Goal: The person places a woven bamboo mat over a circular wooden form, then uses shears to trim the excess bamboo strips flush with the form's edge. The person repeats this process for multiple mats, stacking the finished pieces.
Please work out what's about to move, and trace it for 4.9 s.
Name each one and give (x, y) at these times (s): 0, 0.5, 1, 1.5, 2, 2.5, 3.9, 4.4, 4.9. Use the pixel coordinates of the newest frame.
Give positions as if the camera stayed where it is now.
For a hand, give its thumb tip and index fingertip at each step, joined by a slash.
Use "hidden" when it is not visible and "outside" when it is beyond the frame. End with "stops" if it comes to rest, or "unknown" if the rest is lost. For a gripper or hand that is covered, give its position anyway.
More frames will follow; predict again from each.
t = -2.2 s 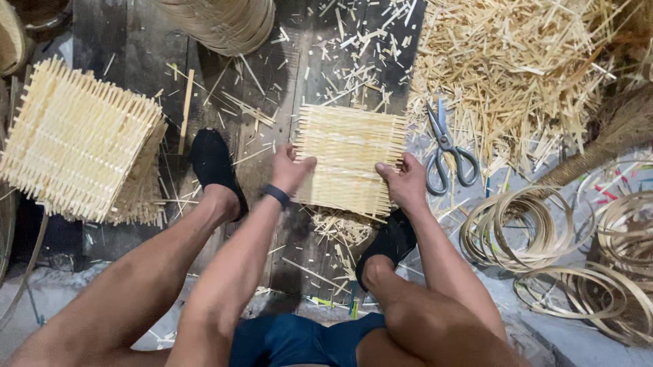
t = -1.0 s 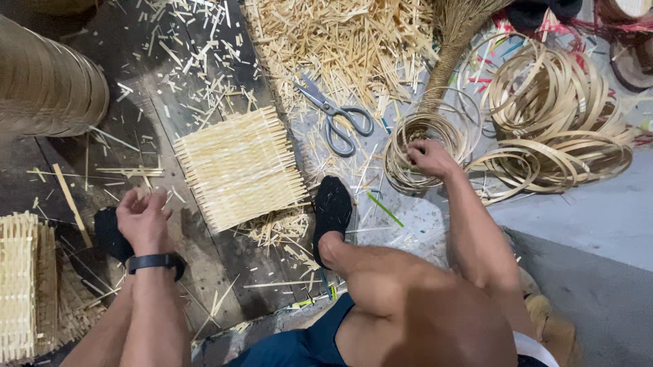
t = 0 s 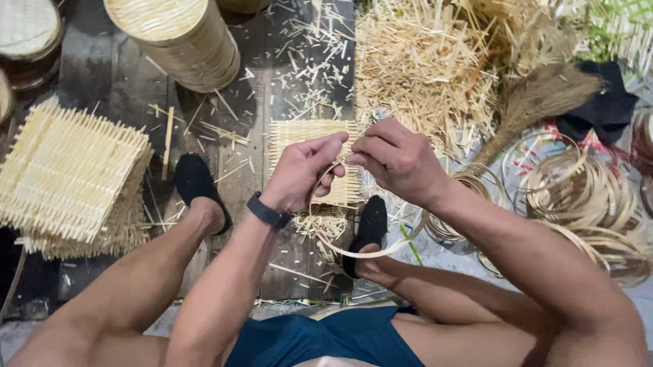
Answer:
bamboo hoop: (369, 206) (354, 218) (315, 133) (315, 148) (320, 150) (313, 146) (307, 172) stops
left hand: (331, 137)/(349, 141) (293, 120)/(314, 170) (242, 112)/(270, 123) (261, 118)/(264, 137) (263, 125)/(266, 148) (256, 133)/(261, 148) (272, 173)/(270, 169) (271, 177)/(266, 173) (270, 167)/(266, 161)
right hand: (348, 160)/(353, 147) (317, 166)/(313, 156) (380, 104)/(362, 117) (373, 118)/(366, 148) (383, 113)/(369, 140) (365, 120)/(360, 141) (341, 167)/(345, 163) (342, 171)/(345, 168) (333, 170)/(343, 157)

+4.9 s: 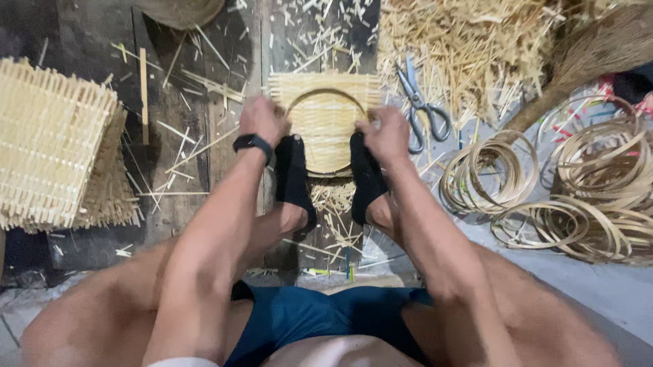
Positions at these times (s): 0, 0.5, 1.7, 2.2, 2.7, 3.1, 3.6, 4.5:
woven bamboo mat: (325, 124) (331, 93) (375, 102) (350, 128) (353, 104) (344, 114) (347, 112) (348, 119)
bamboo hoop: (325, 131) (330, 119) (358, 102) (326, 136) (333, 124) (329, 128) (332, 129) (332, 137)
round wooden form: hidden hidden (354, 115) (326, 136) (333, 124) (330, 128) (334, 129) (332, 138)
metal shears: (419, 105) (419, 105) (419, 105) (418, 115) (412, 142) (377, 149) (381, 135) (371, 122)
left hand: (285, 119)/(280, 110) (322, 82)/(322, 81) (344, 109)/(349, 86) (323, 168)/(306, 137) (345, 153)/(344, 102) (347, 150)/(339, 105) (353, 149)/(345, 110) (329, 168)/(359, 135)
right hand: (358, 127)/(371, 112) (302, 167)/(302, 129) (495, 115)/(498, 117) (415, 147)/(432, 129) (400, 165)/(412, 167) (366, 160)/(372, 176) (388, 156)/(406, 142) (389, 135)/(400, 124)

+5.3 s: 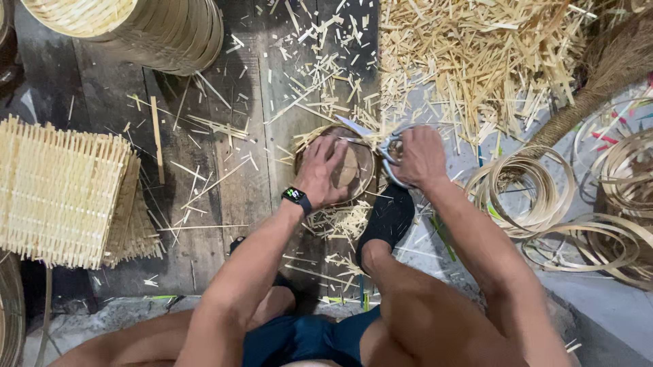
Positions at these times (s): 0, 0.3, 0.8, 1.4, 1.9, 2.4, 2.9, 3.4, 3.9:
woven bamboo mat: (335, 165) (331, 166) (320, 166) (323, 165) (326, 169) (327, 166) (325, 167) (322, 169) (331, 166)
bamboo hoop: (335, 165) (331, 167) (320, 166) (323, 165) (326, 169) (327, 166) (325, 167) (322, 169) (331, 166)
round wooden form: (335, 165) (331, 168) (320, 166) (323, 165) (326, 169) (327, 166) (325, 168) (322, 169) (331, 167)
metal shears: (380, 144) (391, 142) (384, 149) (376, 153) (375, 148) (376, 146) (375, 144) (374, 143) (437, 120)
left hand: (344, 188)/(343, 137) (336, 193)/(349, 145) (347, 183)/(315, 138) (344, 185)/(331, 142) (343, 194)/(339, 148) (348, 192)/(338, 145) (338, 200)/(345, 155) (323, 203)/(349, 167) (328, 134)/(312, 121)
right hand: (393, 157)/(412, 142) (402, 159)/(422, 145) (395, 155)/(408, 145) (381, 171)/(402, 150) (383, 165)/(402, 146) (388, 161)/(403, 145) (392, 157)/(403, 143) (394, 155)/(403, 143) (409, 152)/(419, 145)

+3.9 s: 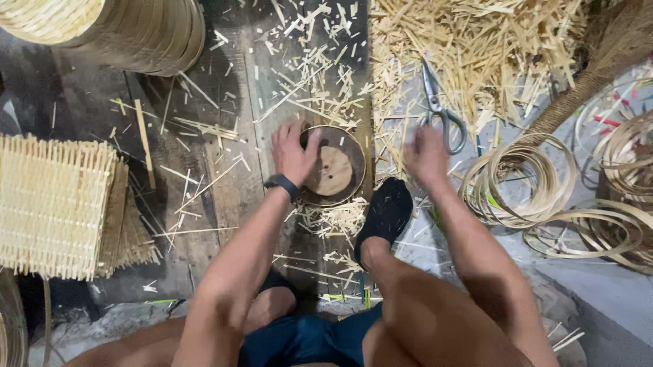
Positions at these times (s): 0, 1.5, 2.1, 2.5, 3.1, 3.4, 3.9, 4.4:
woven bamboo mat: (326, 165) hidden hidden (334, 143) (305, 151) (297, 150) outside outside
bamboo hoop: (326, 165) (326, 165) (320, 167) (334, 142) (305, 151) (297, 150) outside outside
round wooden form: (326, 166) (326, 165) (321, 167) (343, 157) (398, 164) (387, 171) (358, 175) (361, 172)
left hand: (322, 132)/(306, 119) (291, 169)/(295, 169) (298, 177)/(299, 178) (313, 156)/(313, 138) (265, 122)/(270, 130) (338, 171)/(329, 153) (112, 38)/(120, 3) (75, 33)/(72, 11)
right hand: (407, 147)/(418, 139) (362, 180)/(361, 180) (355, 181)/(363, 174) (333, 164)/(349, 150) (425, 168)/(399, 154) (415, 182)/(390, 164) (384, 177)/(363, 167) (388, 167)/(367, 163)

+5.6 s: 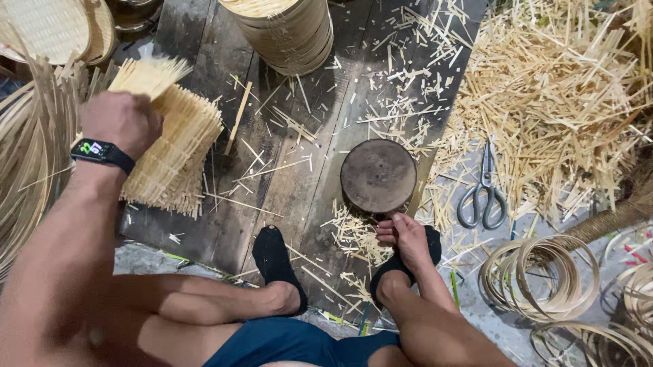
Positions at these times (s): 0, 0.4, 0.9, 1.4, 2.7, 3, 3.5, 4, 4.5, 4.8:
woven bamboo mat: (143, 92) (207, 124) (373, 180) (387, 182) (394, 183) stops
woven bamboo mat: (168, 143) (169, 134) (229, 138) stops
bamboo hoop: hidden hidden hidden hidden (590, 283) (618, 258) (514, 237) (501, 261) (451, 258) (450, 253)
bamboo hoop: hidden hidden hidden hidden (588, 280) (617, 255) (517, 236) (597, 292) (583, 303) (583, 303)
left hand: (151, 109)/(147, 113) (235, 151)/(225, 141) (358, 218)/(383, 205) (350, 176)/(342, 170) (320, 148)/(303, 130) (437, 215)/(436, 195) (506, 263)/(514, 252) (481, 223)/(491, 221) (446, 208)/(436, 222) (444, 204)/(439, 222)
right hand: (398, 216)/(387, 221) (399, 219)/(390, 220) (437, 208)/(420, 201) (416, 199)/(420, 192) (578, 297)/(580, 287) (590, 291)/(598, 281) (514, 283)/(515, 275) (558, 298)/(569, 295) (502, 232)/(493, 251) (490, 221)/(488, 229)

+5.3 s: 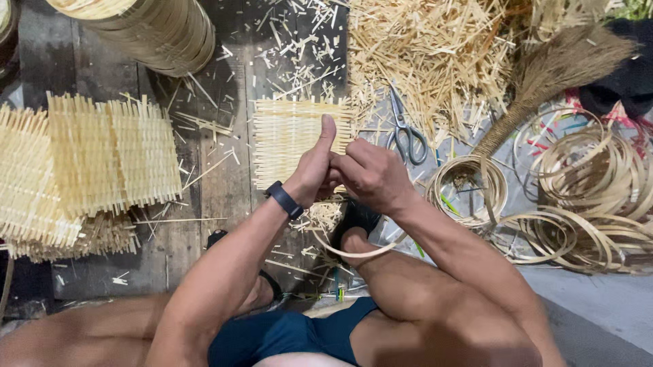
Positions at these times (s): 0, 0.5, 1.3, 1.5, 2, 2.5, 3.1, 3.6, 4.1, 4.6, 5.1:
woven bamboo mat: (300, 145) (300, 145) (300, 145) (300, 145) (300, 145) (300, 145) (300, 145) (300, 145) (298, 133) (299, 125) (297, 137)
bamboo hoop: (359, 207) (357, 198) (319, 148) (308, 145) (302, 144) stops
left hand: (320, 118)/(322, 168) (312, 120)/(325, 157) (261, 96)/(252, 116) (250, 99)/(247, 117) (257, 129)/(254, 124) (261, 145)/(256, 140) (263, 148)/(258, 145) (260, 147)/(255, 145) (287, 108)/(286, 99) (286, 102)/(289, 99) (291, 101)/(290, 99)
right hand: (336, 172)/(332, 160) (336, 157)/(339, 138) (355, 98)/(377, 131) (359, 93)/(356, 130) (343, 136)/(344, 129) (338, 146)/(341, 140) (337, 138)/(341, 132) (337, 138)/(340, 132) (276, 189)/(279, 142) (287, 162)/(286, 130) (309, 95)/(305, 103)

